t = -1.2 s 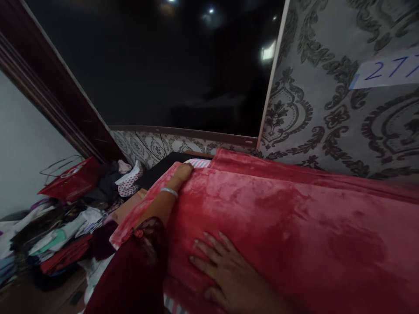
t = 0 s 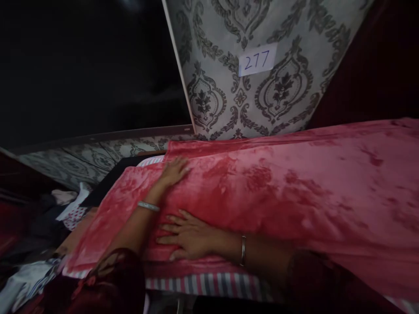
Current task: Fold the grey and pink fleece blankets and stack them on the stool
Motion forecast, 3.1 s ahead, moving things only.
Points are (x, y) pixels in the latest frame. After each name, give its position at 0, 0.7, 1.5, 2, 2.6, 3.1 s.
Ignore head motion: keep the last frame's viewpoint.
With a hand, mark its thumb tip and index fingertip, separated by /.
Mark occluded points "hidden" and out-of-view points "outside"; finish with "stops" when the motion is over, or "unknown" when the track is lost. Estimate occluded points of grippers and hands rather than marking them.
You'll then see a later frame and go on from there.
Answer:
pink fleece blanket: (268, 196) (273, 206) (279, 205) (276, 197) (278, 190) (285, 183)
left hand: (185, 169)/(184, 161) (241, 204)/(240, 200) (272, 251)/(270, 246) (267, 245)/(275, 238) (284, 240)/(294, 232) (294, 236)/(301, 235)
right hand: (166, 265)/(155, 244) (359, 238)/(351, 239) (334, 254)/(323, 252) (334, 251)/(325, 248) (337, 249)/(327, 248) (377, 246)/(349, 222)

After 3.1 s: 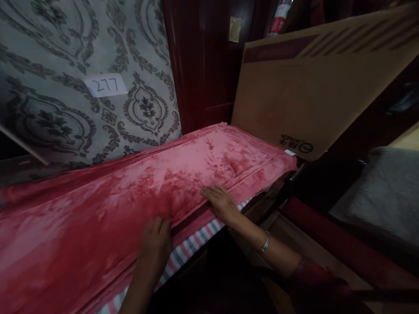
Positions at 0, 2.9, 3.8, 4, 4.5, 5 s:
pink fleece blanket: (154, 188) (166, 183) (153, 199) (154, 199) (152, 204) (148, 206)
left hand: (165, 227)/(173, 222) (167, 229)/(174, 221) (155, 224)/(161, 211) (125, 209)/(119, 195) (115, 219)/(105, 208) (116, 216)/(107, 205)
right hand: (211, 201)/(198, 195) (267, 153)/(269, 152) (216, 173)/(215, 162) (193, 181)/(190, 169) (193, 189)/(190, 177) (174, 219)/(166, 204)

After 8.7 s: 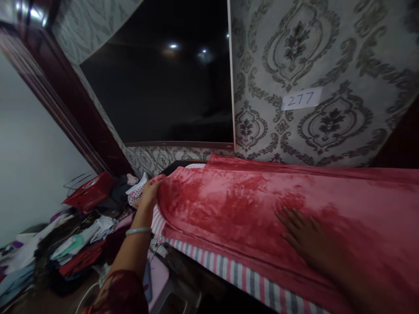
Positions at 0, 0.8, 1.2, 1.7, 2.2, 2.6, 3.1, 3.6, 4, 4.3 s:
pink fleece blanket: (282, 209) (300, 217) (299, 213) (309, 219) (303, 214) (310, 218) (311, 219) (320, 217) (329, 221) (319, 219)
left hand: (165, 180)/(164, 179) (252, 234)/(263, 230) (255, 235)/(267, 235) (270, 249)/(285, 245) (269, 247)/(285, 245) (272, 247)/(287, 239) (283, 254)/(294, 248) (285, 254)/(297, 248) (290, 253)/(298, 245) (266, 248)/(271, 231)
right hand: (282, 232)/(275, 214) (272, 196)/(269, 190) (256, 182)/(257, 174) (273, 186)/(275, 176) unknown

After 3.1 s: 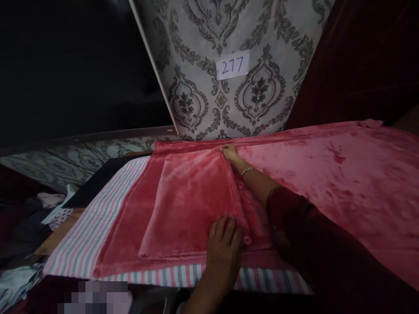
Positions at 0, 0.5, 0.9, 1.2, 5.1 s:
pink fleece blanket: (252, 192) (258, 191) (264, 194) (258, 198) (246, 197)
left hand: (235, 238)/(242, 229) (236, 238)/(244, 228) (240, 237)/(245, 226) (219, 242)/(222, 223) unknown
right hand: (219, 150)/(219, 149) (225, 180)/(225, 161) (238, 214)/(239, 187) (237, 222)/(235, 193) (216, 154)/(215, 158)

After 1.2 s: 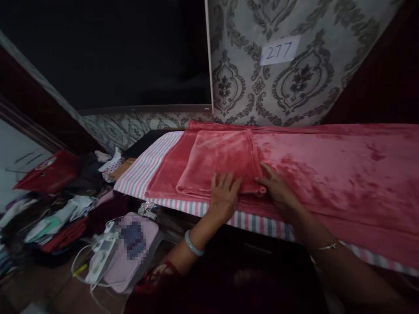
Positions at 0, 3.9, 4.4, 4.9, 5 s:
pink fleece blanket: (275, 163) (263, 174) (272, 166) (276, 168) (277, 163)
right hand: (253, 178)/(254, 161) (242, 133)/(240, 137) (248, 162)/(254, 153) unknown

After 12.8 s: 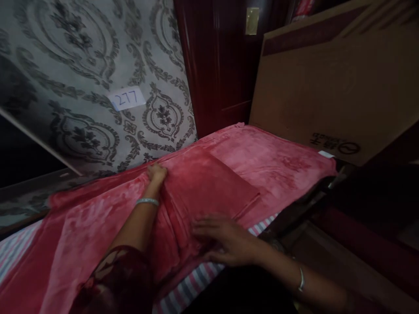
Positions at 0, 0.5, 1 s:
pink fleece blanket: (164, 218) (165, 216) (168, 210)
right hand: (204, 250)/(193, 228) (229, 210)/(222, 194) (265, 194)/(260, 196)

